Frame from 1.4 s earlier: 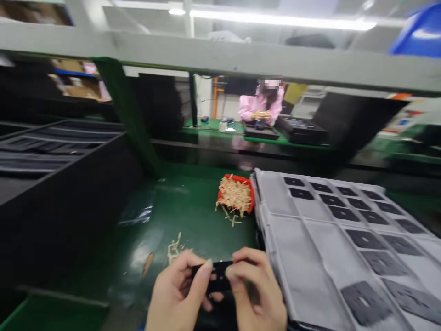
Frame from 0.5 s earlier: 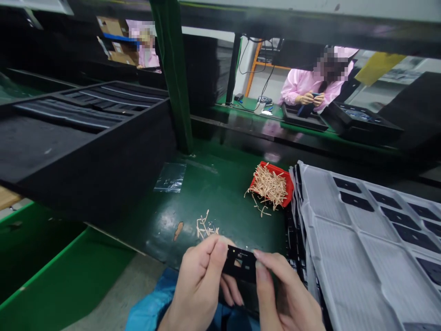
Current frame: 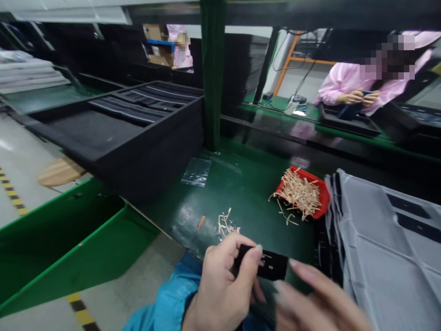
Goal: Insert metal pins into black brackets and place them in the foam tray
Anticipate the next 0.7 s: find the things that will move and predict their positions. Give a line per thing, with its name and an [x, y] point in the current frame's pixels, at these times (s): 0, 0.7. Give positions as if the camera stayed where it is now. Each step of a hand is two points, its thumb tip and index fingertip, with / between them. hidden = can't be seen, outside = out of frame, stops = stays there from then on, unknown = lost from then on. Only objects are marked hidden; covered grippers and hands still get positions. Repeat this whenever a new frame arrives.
black plastic bracket: [263, 263] [246, 253]
left hand: [259, 243]/[256, 259] [265, 250]/[249, 256]
right hand: [283, 277]/[286, 273] [268, 275]/[271, 267]

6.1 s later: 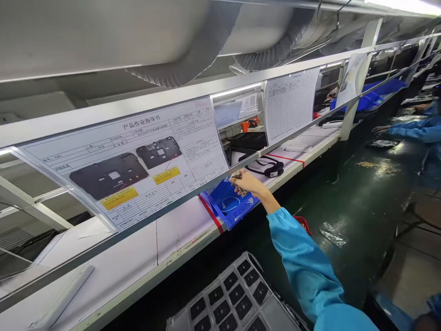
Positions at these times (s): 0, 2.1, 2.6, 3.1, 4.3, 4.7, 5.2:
clear bag of small parts: [238, 184] hidden hidden outside outside stops

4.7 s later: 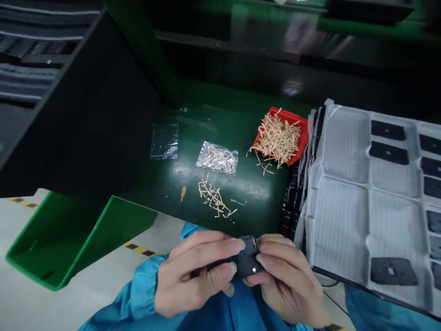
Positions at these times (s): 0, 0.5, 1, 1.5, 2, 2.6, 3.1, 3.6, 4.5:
black plastic bracket: [239, 258] [237, 307] outside [233, 181] hidden hidden hidden hidden hidden
small thin insert: hidden hidden hidden hidden hidden hidden [234, 224] [235, 222] [222, 190]
left hand: [224, 274]/[237, 249] [227, 330]/outside outside [233, 174]/[234, 182] [246, 110]/[242, 104] [236, 204]/[239, 205] [242, 218]/[245, 218] [240, 217]/[235, 215] [215, 187]/[216, 187]
right hand: [258, 273]/[259, 262] [255, 310]/[248, 329] outside [281, 279]/[274, 281] unknown

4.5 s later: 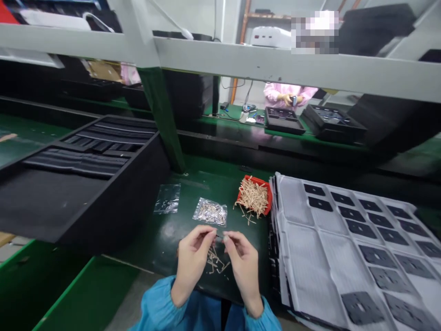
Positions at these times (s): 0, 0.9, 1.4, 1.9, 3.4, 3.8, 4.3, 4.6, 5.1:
black plastic bracket: [362, 307] [370, 281] [234, 254] [228, 259] [236, 268] [235, 263] [227, 265] [250, 285] [245, 318]
left hand: [214, 233]/[215, 234] [345, 271]/[343, 269] [239, 253]/[236, 252] [238, 262]/[236, 257] [230, 259]/[235, 267] [225, 252]/[231, 262] [244, 260]/[229, 266] [241, 288]/[251, 293] [244, 324]/[252, 311]

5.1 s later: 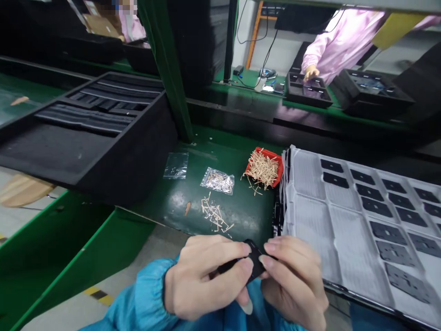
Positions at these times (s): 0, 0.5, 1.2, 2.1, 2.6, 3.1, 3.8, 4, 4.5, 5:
black plastic bracket: [248, 259] [254, 261] [236, 142] hidden hidden hidden hidden hidden hidden hidden
small thin insert: hidden hidden hidden hidden [219, 213] [220, 224] [222, 216] [225, 210] [240, 194] [247, 209]
left hand: [246, 263]/[255, 254] [243, 265]/[257, 268] [242, 132]/[238, 127] [202, 194]/[202, 197] [222, 213]/[218, 216] [224, 221]/[220, 223] [220, 209]/[221, 205] [218, 209]/[219, 202] [204, 167]/[213, 153] [278, 194]/[279, 180]
right hand: [265, 262]/[263, 266] [269, 255]/[257, 275] [250, 236]/[245, 236] [224, 229]/[221, 233] [222, 218]/[216, 229] [224, 225]/[217, 234] [228, 220]/[223, 229] [232, 215]/[229, 220] [244, 193]/[242, 189] [251, 204]/[246, 209]

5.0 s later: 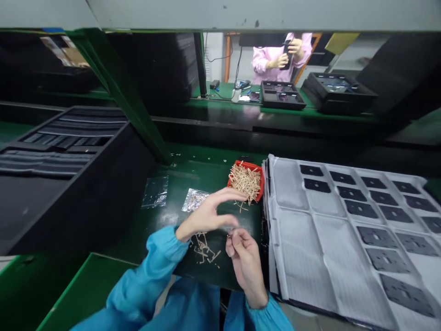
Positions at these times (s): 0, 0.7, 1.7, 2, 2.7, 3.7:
black plastic bracket: [317, 186] [312, 170] [224, 259] [223, 262] [225, 262] [237, 290]
left hand: [254, 219]/[256, 201] [304, 172]/[304, 170] [229, 265]/[238, 263] [227, 270]/[237, 265] [213, 257]/[218, 276] [225, 292]/[235, 298]
right hand: [233, 230]/[230, 234] [223, 252]/[221, 247] [237, 260]/[241, 245] [237, 262]/[240, 247] [234, 265]/[243, 238] [245, 293]/[237, 298]

